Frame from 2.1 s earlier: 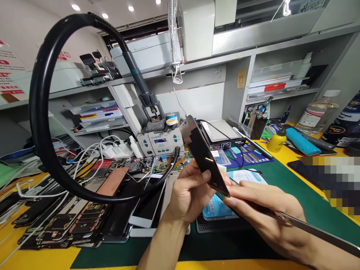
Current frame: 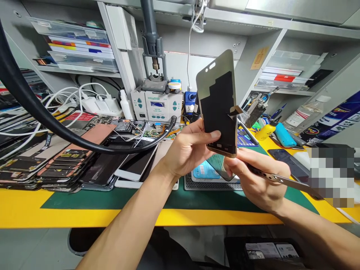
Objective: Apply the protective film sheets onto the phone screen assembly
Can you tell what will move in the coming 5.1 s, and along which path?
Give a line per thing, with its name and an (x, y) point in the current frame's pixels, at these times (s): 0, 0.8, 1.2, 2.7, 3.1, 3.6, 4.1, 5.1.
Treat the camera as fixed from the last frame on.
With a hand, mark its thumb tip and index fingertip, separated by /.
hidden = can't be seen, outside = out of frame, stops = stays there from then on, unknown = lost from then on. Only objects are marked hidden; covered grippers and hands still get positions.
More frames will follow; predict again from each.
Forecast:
metal tweezers with perforated handle: (276, 178) (276, 179) (277, 180) (298, 185) (298, 191) (294, 190) stops
left hand: (223, 133)/(224, 127) (221, 133)/(224, 123) (222, 133)/(228, 124) (218, 131)/(229, 125) (220, 133)/(232, 127) (221, 134)/(230, 126) (222, 134)/(230, 127) (223, 133)/(227, 123)
right hand: (228, 160)/(223, 160) (226, 157)/(225, 173) (227, 157)/(224, 171) (249, 184)/(244, 174) (253, 174)/(261, 172) (257, 173)/(262, 173) (257, 172)/(264, 171) (258, 171)/(263, 170)

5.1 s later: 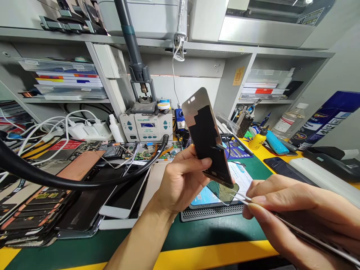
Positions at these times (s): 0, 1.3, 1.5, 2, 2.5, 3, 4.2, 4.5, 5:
phone screen assembly: (206, 137) (206, 137) (206, 138) (206, 138) (210, 146) (210, 144) (206, 139) (203, 138) (205, 141)
metal tweezers with perforated handle: (295, 228) (297, 230) (297, 230) (303, 231) (314, 239) (315, 237) (318, 156) (278, 162) (270, 170)
left hand: (211, 160)/(214, 150) (213, 160)/(216, 152) (211, 160)/(215, 152) (210, 159)/(220, 157) (211, 159)/(219, 159) (213, 159)/(219, 159) (215, 149)/(213, 148) (215, 149)/(212, 149) (213, 148)/(210, 160)
right hand: (253, 203)/(257, 205) (254, 202)/(259, 205) (254, 203)/(258, 205) (252, 205)/(262, 214) (256, 202)/(268, 220) (252, 201)/(263, 216) (270, 134)/(260, 143) (239, 153)/(237, 165) (232, 172)/(234, 180)

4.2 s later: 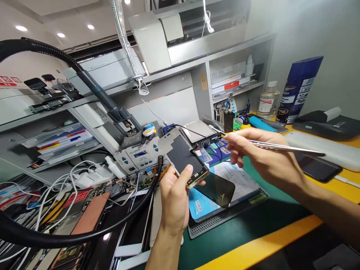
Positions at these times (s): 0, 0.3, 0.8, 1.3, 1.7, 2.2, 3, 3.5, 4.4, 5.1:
phone screen assembly: (182, 156) (179, 157) (180, 160) (184, 154) (181, 153) (164, 154) (164, 164) (163, 165) (161, 165) (171, 159)
metal tweezers with perforated handle: (267, 146) (244, 158) (238, 168) (236, 159) (232, 158) (244, 137) (229, 138) (220, 133) hidden hidden
left hand: (192, 163)/(192, 161) (191, 164)/(190, 164) (188, 164)/(191, 175) (179, 162)/(184, 169) (180, 162)/(181, 168) (163, 161)/(165, 164) (159, 158)/(167, 154) unknown
right hand: (226, 137)/(226, 145) (210, 161)/(216, 170) (208, 181)/(216, 186) (209, 167)/(215, 174) (206, 165)/(212, 169) (217, 140)/(219, 140) (227, 151)/(228, 148) (223, 146)/(225, 143) (206, 164)/(205, 159) (234, 156)/(236, 158)

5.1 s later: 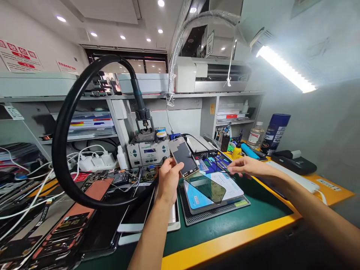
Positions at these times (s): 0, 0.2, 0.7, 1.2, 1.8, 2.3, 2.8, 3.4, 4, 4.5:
phone screen assembly: (182, 157) (184, 157) (185, 156) (185, 156) (184, 158) (184, 158) (184, 159) (181, 154) (188, 156) (201, 174)

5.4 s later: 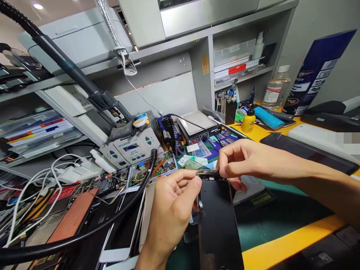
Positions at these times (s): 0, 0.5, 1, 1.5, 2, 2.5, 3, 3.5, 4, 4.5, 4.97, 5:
phone screen assembly: (218, 224) (219, 222) (220, 221) (220, 220) (235, 225) (232, 227) (219, 218) stops
left hand: (204, 175)/(206, 178) (208, 176)/(208, 178) (211, 177)/(209, 185) (211, 176)/(209, 184) (213, 174)/(212, 183) (205, 168)/(203, 170) (204, 172)/(204, 190) (210, 176)/(213, 184) (211, 176)/(214, 182) (213, 174)/(210, 189) (212, 173)/(214, 182) (212, 173)/(214, 182)
right hand: (223, 176)/(228, 179) (223, 178)/(230, 179) (225, 179)/(230, 182) (225, 179)/(230, 180) (223, 178)/(229, 180) (219, 176)/(228, 179) (216, 165)/(224, 169) (220, 178)/(226, 181) stops

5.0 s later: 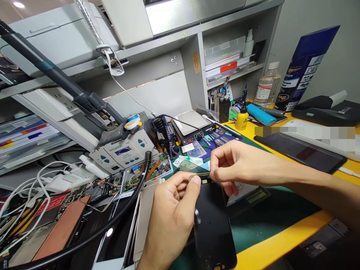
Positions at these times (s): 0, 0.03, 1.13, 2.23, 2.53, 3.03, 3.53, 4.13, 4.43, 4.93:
phone screen assembly: (213, 224) (213, 224) (208, 218) (209, 215) (209, 216) (210, 214) (208, 216) (210, 213) (210, 213) (213, 214)
left hand: (205, 175)/(208, 184) (205, 175)/(207, 184) (198, 172)/(200, 180) (190, 171)/(193, 178) (191, 171)/(193, 178) (190, 171)/(193, 179) (189, 171)/(193, 179) (193, 176)/(199, 178) (195, 176)/(201, 177) (195, 174)/(202, 180)
right hand: (214, 178)/(218, 180) (214, 179)/(218, 180) (212, 164)/(214, 176) (207, 192)/(221, 186) (208, 187)/(223, 186) (206, 180)/(217, 182) (214, 170)/(214, 167) (213, 170)/(218, 177) (212, 170)/(218, 177) (212, 169)/(219, 174)

